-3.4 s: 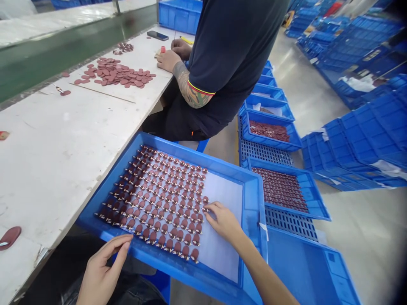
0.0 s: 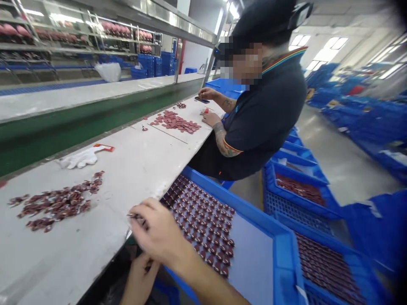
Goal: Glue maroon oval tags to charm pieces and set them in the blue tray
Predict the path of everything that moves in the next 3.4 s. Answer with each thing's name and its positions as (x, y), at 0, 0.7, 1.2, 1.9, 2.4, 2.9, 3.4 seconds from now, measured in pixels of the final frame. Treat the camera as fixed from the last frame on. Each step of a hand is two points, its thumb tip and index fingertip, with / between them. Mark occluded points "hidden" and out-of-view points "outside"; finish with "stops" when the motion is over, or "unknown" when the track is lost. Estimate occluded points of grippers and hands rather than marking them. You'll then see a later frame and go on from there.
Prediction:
maroon oval tag with metal charm: hidden (236, 239) (233, 238) (229, 234) stops
left hand: (162, 253)/(162, 249) (160, 259)/(162, 257) (161, 259)/(162, 257) (132, 247)/(135, 247) (138, 239)/(139, 240) stops

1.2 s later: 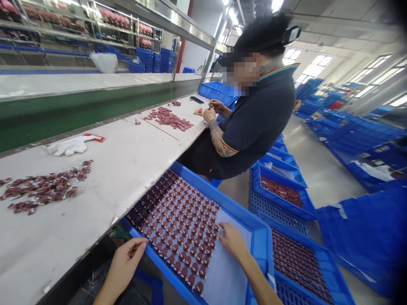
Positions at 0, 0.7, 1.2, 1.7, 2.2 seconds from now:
left hand: (146, 243)/(148, 242) (119, 233)/(122, 233) (126, 226)/(127, 227) stops
right hand: (214, 229)/(215, 224) (139, 241)/(144, 228) (139, 237)/(143, 225) (155, 235)/(154, 236) (164, 247)/(165, 250)

